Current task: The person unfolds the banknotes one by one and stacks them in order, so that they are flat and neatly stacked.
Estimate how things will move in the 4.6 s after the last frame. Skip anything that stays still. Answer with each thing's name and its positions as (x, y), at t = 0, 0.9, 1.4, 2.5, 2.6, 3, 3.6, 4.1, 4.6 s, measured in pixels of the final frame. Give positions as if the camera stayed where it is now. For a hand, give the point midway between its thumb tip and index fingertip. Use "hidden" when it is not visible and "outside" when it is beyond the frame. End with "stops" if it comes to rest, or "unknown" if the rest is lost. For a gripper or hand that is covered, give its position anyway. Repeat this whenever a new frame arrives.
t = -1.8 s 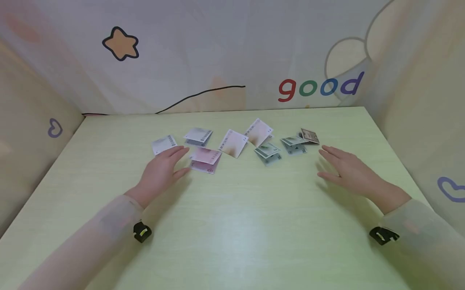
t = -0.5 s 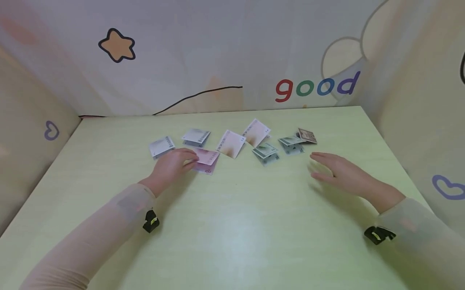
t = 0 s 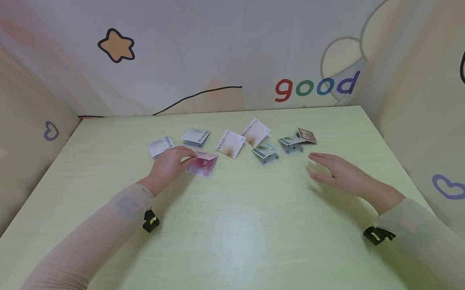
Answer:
pink 100 banknote: (203, 163) (202, 169) (204, 174) (225, 175) (227, 175) (236, 178) (247, 181) (253, 184) (254, 186)
left hand: (202, 159) (202, 155) (201, 155) (211, 157) (213, 158) (219, 161) (229, 164) (234, 167) (235, 170)

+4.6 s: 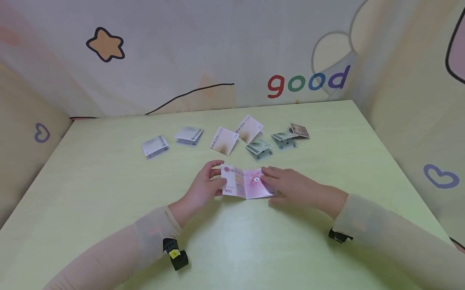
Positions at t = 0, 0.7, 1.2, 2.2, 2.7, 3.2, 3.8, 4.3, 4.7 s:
left hand: (228, 167) (231, 185) (248, 203) (247, 204) (249, 205) (248, 205) (246, 206) (246, 206) (239, 199)
right hand: (265, 187) (266, 195) (265, 195) (253, 192) (252, 192) (252, 191) (251, 189) (264, 193) (265, 192)

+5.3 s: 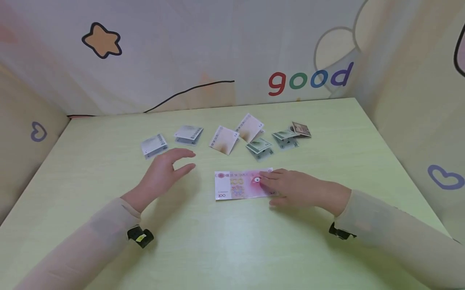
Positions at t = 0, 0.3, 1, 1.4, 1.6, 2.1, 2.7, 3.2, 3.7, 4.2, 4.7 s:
green 50 banknote: (154, 145) (154, 145) (154, 145) (154, 145) (154, 145) (156, 144) (157, 143) (154, 147) (156, 149) (170, 151) (183, 155)
left hand: (200, 161) (182, 152) (157, 137) (161, 143) (163, 145) (161, 146) (160, 147) (148, 136) (145, 135) (155, 136) (166, 140)

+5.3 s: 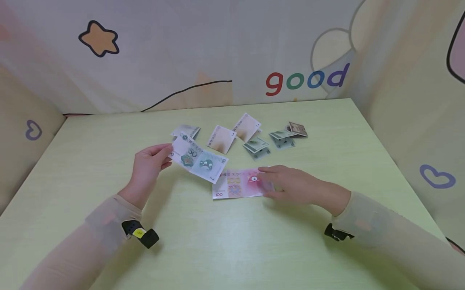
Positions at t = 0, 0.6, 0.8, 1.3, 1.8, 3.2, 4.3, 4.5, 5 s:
green 50 banknote: (198, 159) (211, 158) (219, 161) (233, 169) (238, 172) (240, 179) (242, 178) (243, 182) (241, 182)
left hand: (180, 145) (192, 150) (198, 154) (211, 161) (216, 164) (224, 180) (232, 182) (232, 183) (231, 189)
right hand: (260, 183) (257, 172) (255, 168) (251, 173) (251, 174) (252, 174) (255, 174) (257, 177) (256, 191)

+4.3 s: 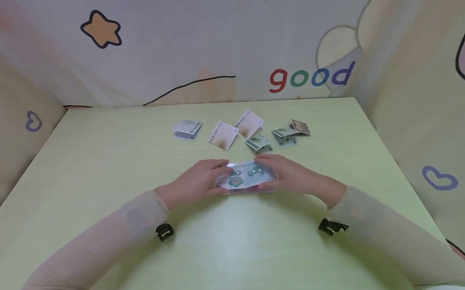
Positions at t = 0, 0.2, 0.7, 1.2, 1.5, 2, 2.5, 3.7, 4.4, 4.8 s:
left hand: (233, 179) (234, 180) (232, 186) (242, 197) (246, 202) stops
right hand: (257, 172) (258, 174) (257, 188) (259, 189) (253, 187) (251, 187) stops

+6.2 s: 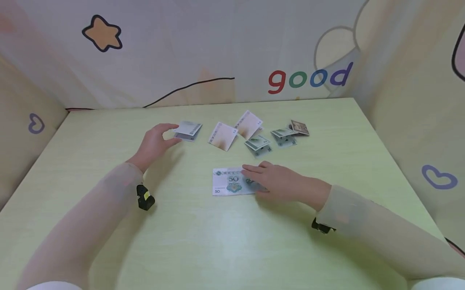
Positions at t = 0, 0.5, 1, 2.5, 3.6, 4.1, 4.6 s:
green 50 banknote: (188, 130) (188, 130) (187, 131) (188, 143) (215, 149) (233, 152) (239, 154)
left hand: (185, 134) (182, 130) (181, 131) (176, 131) (197, 139) (213, 144) (220, 151)
right hand: (250, 180) (250, 180) (250, 180) (250, 178) (247, 164) stops

